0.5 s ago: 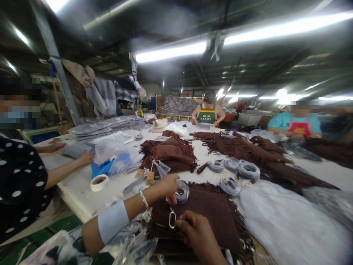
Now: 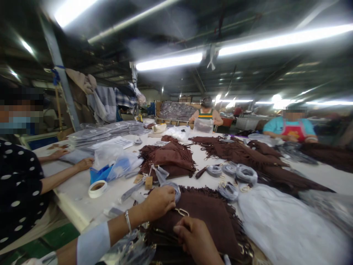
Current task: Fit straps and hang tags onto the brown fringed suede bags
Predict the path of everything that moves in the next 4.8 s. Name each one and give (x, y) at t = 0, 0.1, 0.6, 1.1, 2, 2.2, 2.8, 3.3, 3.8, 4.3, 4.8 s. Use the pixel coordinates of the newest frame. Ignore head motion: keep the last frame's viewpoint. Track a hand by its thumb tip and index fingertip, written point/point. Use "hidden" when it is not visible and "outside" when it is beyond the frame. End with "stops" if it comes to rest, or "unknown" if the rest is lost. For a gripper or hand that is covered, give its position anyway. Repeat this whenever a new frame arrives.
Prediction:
coiled strap in plastic wrap: (170, 192) (170, 191) (161, 196) (157, 206) (155, 209) (155, 209) (155, 209) (154, 210) (154, 211) stops
left hand: (175, 206)/(174, 207) (174, 210)/(177, 210) (176, 207)/(177, 207) (173, 219)/(176, 219) (168, 224)/(175, 223) (173, 223)/(179, 218) (173, 215)/(173, 221) (166, 225)/(174, 220) (169, 228)/(170, 230) (168, 224)/(173, 231) (170, 226)/(171, 229)
right hand: (178, 228)/(178, 236) (178, 227)/(178, 235) (175, 224)/(179, 231) (181, 225)/(178, 235) (180, 228)/(177, 236) (179, 227)/(178, 237) (177, 228)/(174, 227) (174, 227)/(177, 234) (178, 231)/(177, 238) (178, 231)/(176, 238) (177, 236)/(176, 241)

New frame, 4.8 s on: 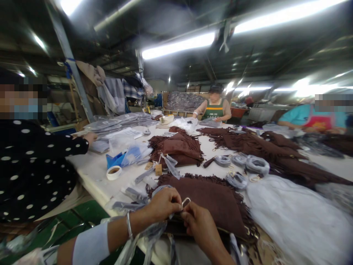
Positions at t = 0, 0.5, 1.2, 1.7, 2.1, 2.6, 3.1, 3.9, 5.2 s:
brown fringed suede bag: (204, 205) (205, 203) (201, 202) (195, 203) (196, 201) (197, 200) (196, 202) (198, 199) (196, 203)
left hand: (180, 206)/(181, 209) (183, 206)/(184, 209) (182, 206)/(183, 207) (180, 207)/(184, 210) (182, 211)/(185, 212) (182, 217)/(184, 216) (181, 220)/(185, 218) (183, 219)/(186, 219) (186, 219)/(186, 220)
right hand: (186, 215)/(185, 218) (186, 217)/(189, 221) (186, 224)/(182, 223) (185, 210)/(186, 212) (186, 210)/(192, 205) (185, 213)/(189, 207) (184, 215)/(189, 215) (185, 216)/(190, 216) (184, 220)/(189, 217)

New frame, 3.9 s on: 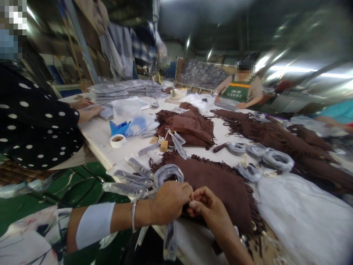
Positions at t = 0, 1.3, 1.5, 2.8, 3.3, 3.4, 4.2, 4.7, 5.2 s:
brown fringed suede bag: (208, 188) (205, 190) (208, 192) (210, 194) (209, 184) (209, 185) (200, 183) (203, 183) (207, 188)
coiled strap in plastic wrap: (168, 177) (170, 176) (170, 177) (184, 250) (205, 215) (209, 208) hidden hidden hidden
left hand: (186, 201)/(189, 202) (189, 202)/(189, 202) (187, 201)/(188, 202) (173, 201)/(176, 196) (177, 190)/(182, 192) (178, 191)/(183, 193) (237, 208)/(255, 222) (233, 210)/(252, 216) outside
right hand: (190, 201)/(195, 201) (188, 205)/(194, 201) (188, 204)/(193, 200) (202, 246)/(194, 231) (222, 205)/(211, 203) (225, 202)/(216, 196) (246, 233)/(244, 234) (204, 223)/(202, 222) outside

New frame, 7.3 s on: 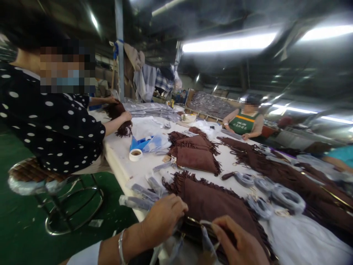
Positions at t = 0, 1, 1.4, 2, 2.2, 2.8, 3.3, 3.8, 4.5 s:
brown paper hang tag with string: hidden hidden hidden hidden hidden (220, 232) (219, 228) (218, 224) (218, 225)
left hand: (183, 217)/(188, 217) (172, 211)/(180, 203) (172, 204)/(175, 206) (169, 205)/(177, 204) (169, 205)/(177, 203) (175, 210)/(175, 210) (171, 205)/(170, 209) (175, 200)/(175, 193) (178, 205)/(177, 207)

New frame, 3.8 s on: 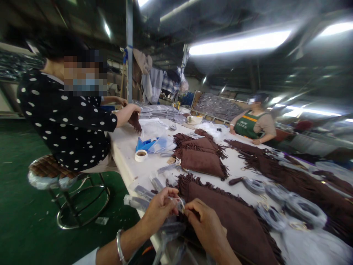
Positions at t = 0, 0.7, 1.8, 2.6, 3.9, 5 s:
brown fringed suede bag: (227, 218) (227, 218) (227, 218) (227, 218) (223, 214) (235, 206)
brown paper hang tag with string: (224, 232) (224, 233) (184, 221) (177, 223) (158, 202) hidden
left hand: (179, 203)/(179, 196) (182, 209)/(181, 210) (174, 236)/(186, 218) (175, 225)/(184, 225) (188, 228)/(199, 209) (206, 176)/(208, 177)
right hand: (190, 211)/(186, 216) (191, 210)/(186, 215) (190, 227)/(186, 219) unknown

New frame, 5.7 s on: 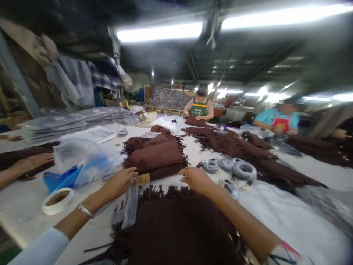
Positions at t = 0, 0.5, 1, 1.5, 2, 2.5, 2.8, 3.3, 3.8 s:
brown paper hang tag with string: (143, 179) (135, 193) stops
brown fringed suede bag: (176, 228) (176, 228) (180, 239) (193, 255) (185, 251) (185, 242) (185, 250) (189, 251) (189, 251)
left hand: (132, 181)/(139, 176) (130, 221)/(134, 217) outside outside/(169, 263) outside outside/(170, 256) outside/(179, 264) outside/(165, 262) outside
right hand: (184, 180)/(181, 177) outside/(205, 244) outside/(228, 264) outside outside outside outside outside outside

